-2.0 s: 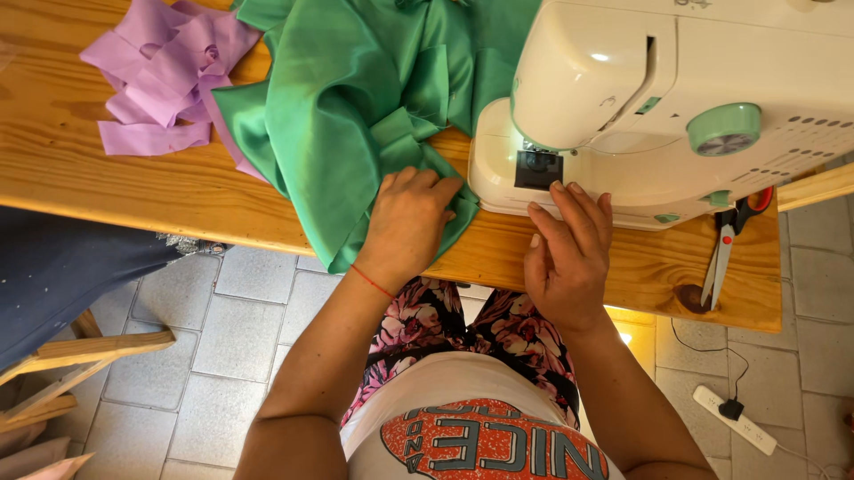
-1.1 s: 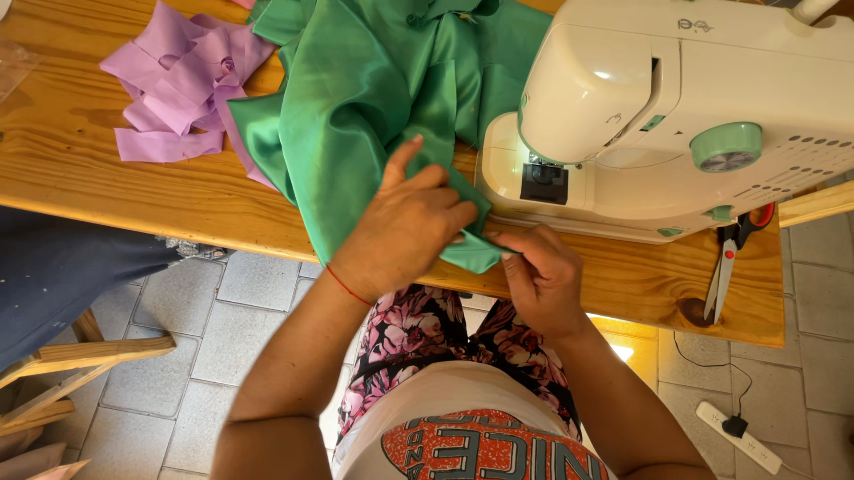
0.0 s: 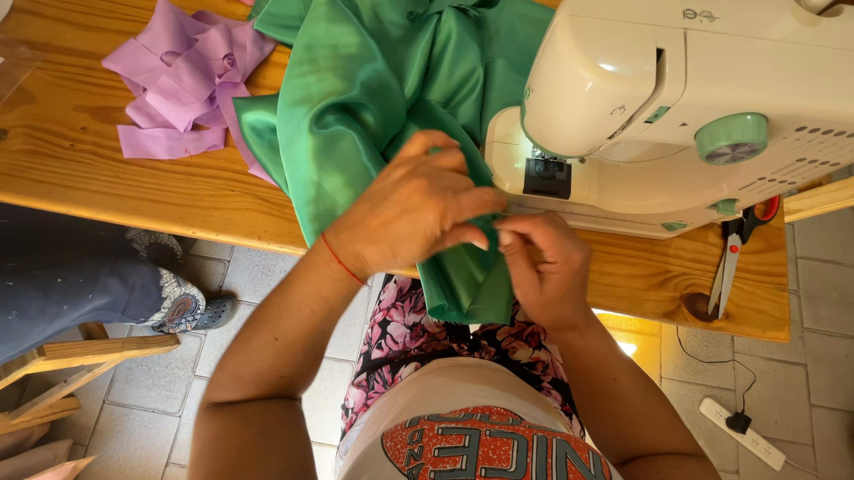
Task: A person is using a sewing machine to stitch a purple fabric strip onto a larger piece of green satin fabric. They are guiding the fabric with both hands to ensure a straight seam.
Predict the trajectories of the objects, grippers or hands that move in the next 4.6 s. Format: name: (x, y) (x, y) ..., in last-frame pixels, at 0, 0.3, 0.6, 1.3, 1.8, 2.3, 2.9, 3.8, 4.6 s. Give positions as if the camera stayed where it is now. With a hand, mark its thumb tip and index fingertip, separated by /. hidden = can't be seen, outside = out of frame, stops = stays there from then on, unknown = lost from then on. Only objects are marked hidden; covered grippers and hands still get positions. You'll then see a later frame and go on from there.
green satin fabric piece: (374, 133) (398, 190) (370, 136) (377, 137) (382, 160) (388, 162) (386, 160) (386, 155) (384, 164)
left hand: (496, 251)/(497, 209) (438, 136)/(449, 108) (464, 135)/(465, 127) (479, 131)/(483, 143) (493, 155)/(501, 143) (528, 214)/(545, 177) (526, 244)/(556, 172) (528, 244)/(556, 171) (511, 184)/(521, 149)
right hand: (504, 232)/(498, 230) (498, 250)/(491, 244) (485, 256)/(484, 238) (479, 232)/(497, 208) (507, 250)/(499, 233) (525, 253)/(526, 239) (626, 130)/(625, 109) (597, 158)/(604, 147) (630, 156)/(614, 152)

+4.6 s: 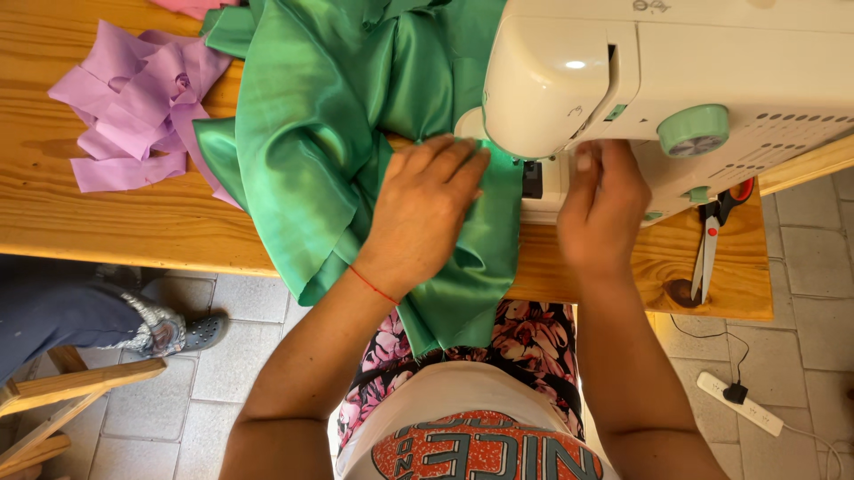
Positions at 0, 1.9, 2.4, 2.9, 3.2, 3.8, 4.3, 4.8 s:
green satin fabric piece: (347, 180) (324, 216) (359, 189) (270, 205) (352, 210) (316, 215) (379, 212) (346, 203)
left hand: (479, 189)/(487, 153) (378, 106)/(378, 98) (419, 307)/(386, 282) (370, 287)/(365, 256) (345, 283)/(341, 280) (458, 299)/(433, 241) (372, 235)/(356, 192) (466, 259)/(440, 250)
right hand: (595, 153)/(580, 149) (413, 268)/(456, 202) (496, 192)/(518, 154) (382, 327)/(400, 192) (596, 225)/(579, 202) (488, 261)/(494, 249) (552, 199)/(562, 217) (515, 226)/(517, 221)

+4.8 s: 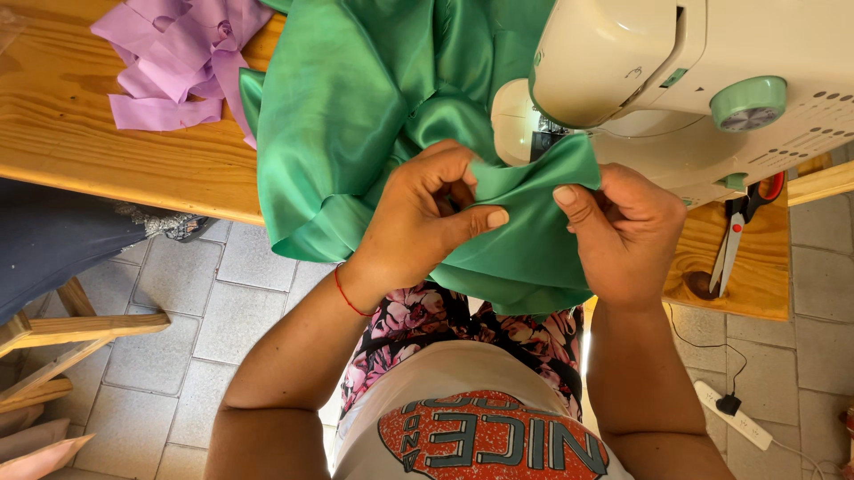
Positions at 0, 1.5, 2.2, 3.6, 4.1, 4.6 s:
green satin fabric piece: (394, 147) (407, 162) (411, 166) (468, 174) (474, 186) (373, 160)
left hand: (507, 212)/(483, 201) (528, 156)/(529, 114) (527, 260)/(493, 235) (384, 126)/(414, 123) (387, 117)/(385, 124) (552, 225)/(565, 229)
right hand: (558, 185)/(559, 182) (502, 270)/(489, 257) (661, 208)/(674, 216) (720, 252)/(737, 227) (792, 323)/(785, 335) (518, 259)/(578, 158)

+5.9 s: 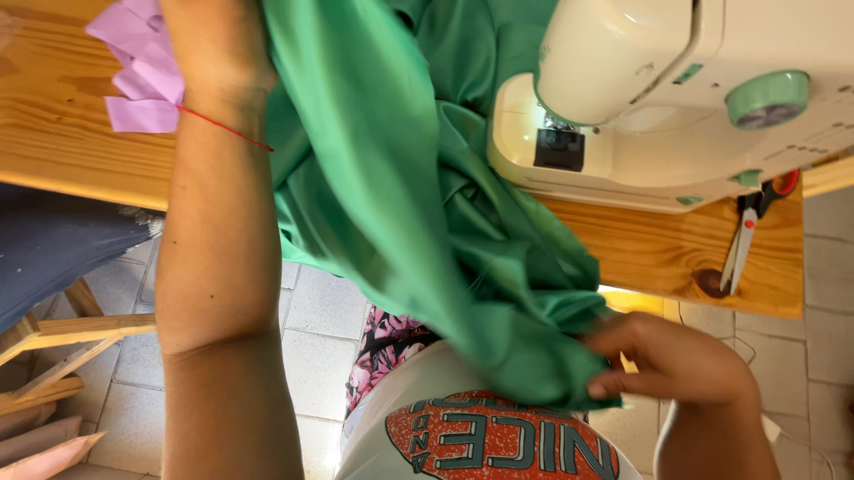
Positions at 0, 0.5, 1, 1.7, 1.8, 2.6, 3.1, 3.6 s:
green satin fabric piece: (427, 213) (428, 227) (435, 229) (394, 200) (398, 197) (403, 192) (404, 201) (430, 222)
purple fabric strip: (153, 60) (153, 60) (153, 60) (153, 60) (153, 60) (153, 60) (153, 60) (204, 75)
right hand: (590, 381)/(572, 353) (503, 232)/(495, 214) (509, 267)/(495, 260) (547, 237)/(553, 245) (593, 193)/(588, 199) (643, 127)/(658, 108) (630, 163)/(649, 141) (605, 196)/(608, 192)

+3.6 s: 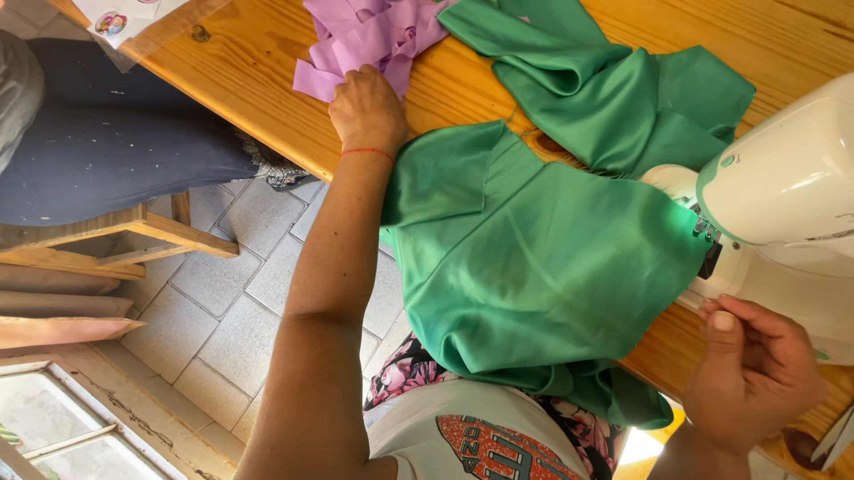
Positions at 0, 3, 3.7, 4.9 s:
purple fabric strip: (380, 60) (643, 315) (719, 384) (651, 348)
left hand: (399, 101)/(371, 82) (614, 285)/(628, 285) (508, 419)/(582, 411) (653, 299)/(670, 275)
right hand: (725, 305)/(729, 302) (593, 338)/(615, 299) outside (559, 393)/(562, 344)

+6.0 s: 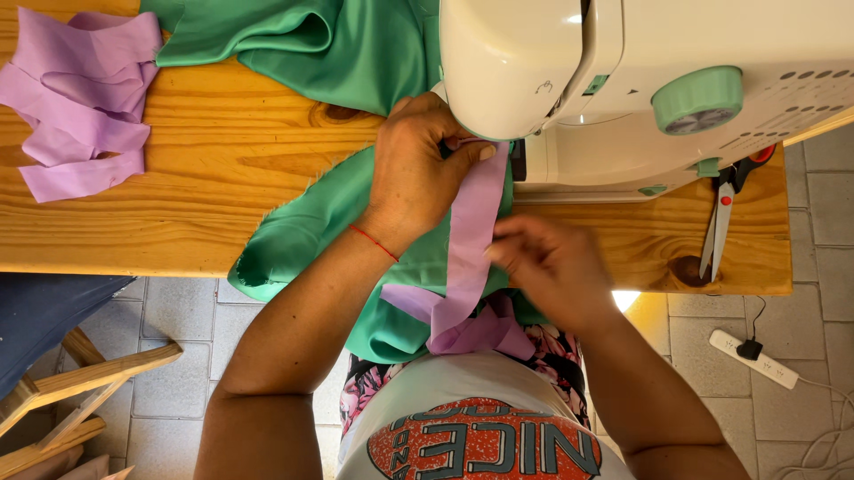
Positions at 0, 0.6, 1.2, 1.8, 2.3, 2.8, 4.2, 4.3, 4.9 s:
purple fabric strip: (470, 253) (471, 246) (475, 252) (473, 254) (474, 262) (486, 260) stops
left hand: (488, 144)/(478, 136) (490, 141)/(479, 135) (490, 164)/(481, 158) (486, 159)/(476, 156) (486, 160)/(473, 155) (486, 161)/(477, 156) (470, 153)/(465, 138) (470, 152)/(465, 137) (476, 152)/(477, 150)
right hand: (494, 246)/(495, 231) (577, 100)/(567, 100) (560, 156)/(557, 167) (495, 210)/(489, 214) (486, 218)/(492, 228) (485, 219)/(486, 222) stops

